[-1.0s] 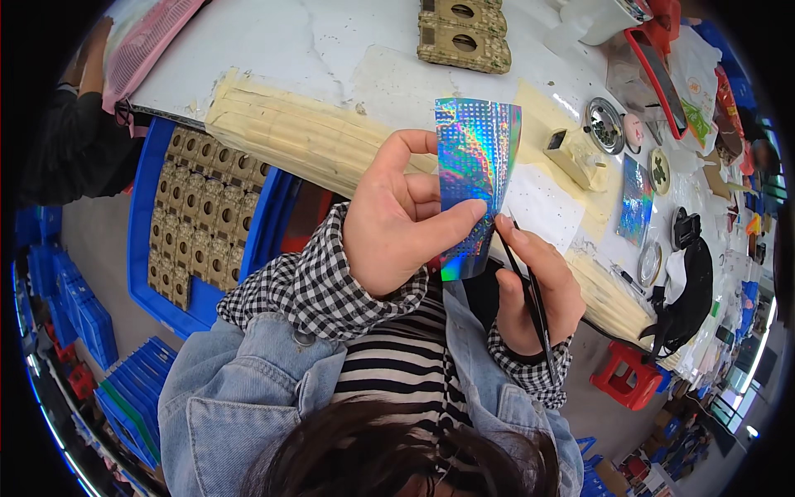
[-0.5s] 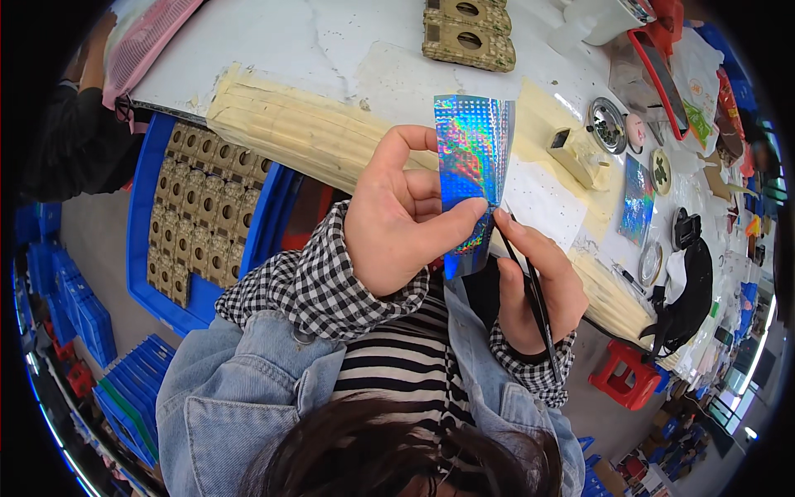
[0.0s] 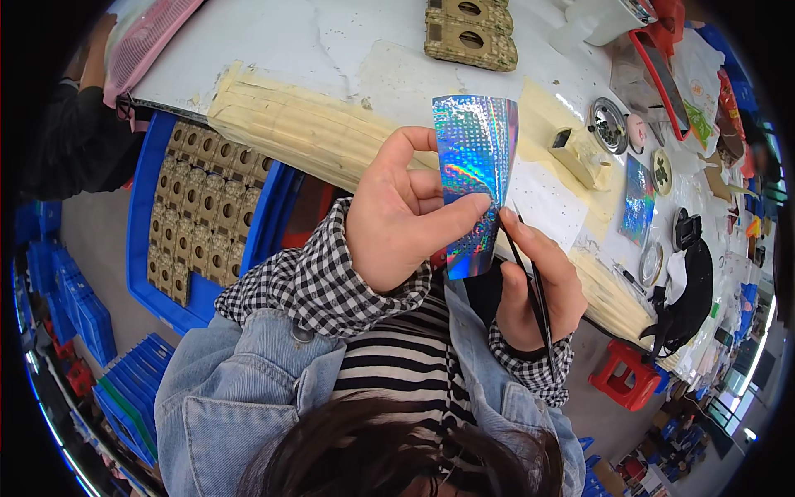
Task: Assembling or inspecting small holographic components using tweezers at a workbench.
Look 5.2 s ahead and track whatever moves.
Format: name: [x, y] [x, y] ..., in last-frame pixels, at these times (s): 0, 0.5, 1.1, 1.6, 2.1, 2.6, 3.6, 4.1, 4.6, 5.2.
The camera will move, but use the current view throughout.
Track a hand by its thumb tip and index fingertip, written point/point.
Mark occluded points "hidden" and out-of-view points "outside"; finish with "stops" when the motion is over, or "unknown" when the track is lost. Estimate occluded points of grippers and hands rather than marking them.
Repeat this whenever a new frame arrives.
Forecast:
holographic sticker sheet: [473, 179] [473, 178] [473, 178] [471, 177] [471, 177] [471, 178] [406, 126] [412, 133] [470, 167] [473, 168]
black tweezers: [538, 296] [521, 300] [509, 295] [510, 295] [509, 294] [512, 295] [504, 242] [541, 245] [531, 289] [525, 284]
left hand: [480, 200]/[453, 147] [479, 200]/[451, 148] [476, 195]/[451, 148] [474, 194]/[449, 147] [473, 196]/[448, 148] [473, 197]/[449, 149] [391, 128]/[368, 97] [403, 141]/[380, 105] [463, 190]/[439, 137] [473, 197]/[447, 141]
right hand: [490, 264]/[515, 223] [473, 267]/[502, 222] [465, 267]/[484, 230] [465, 271]/[485, 231] [464, 270]/[484, 229] [464, 275]/[487, 229] [493, 201]/[498, 186] [514, 209]/[521, 197] [487, 253]/[504, 224] [483, 249]/[501, 218]

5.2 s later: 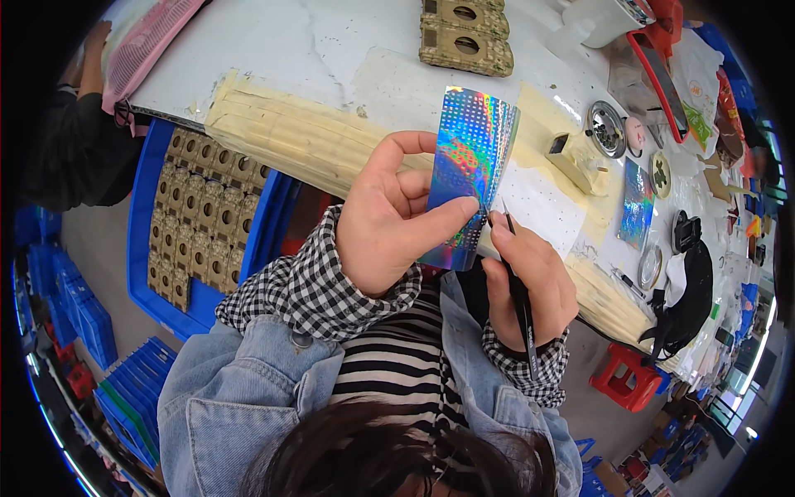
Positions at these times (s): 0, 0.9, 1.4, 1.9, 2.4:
right hand: [479, 258]/[496, 227] [480, 256]/[496, 227] [482, 254]/[495, 225] [462, 265]/[485, 225] unknown

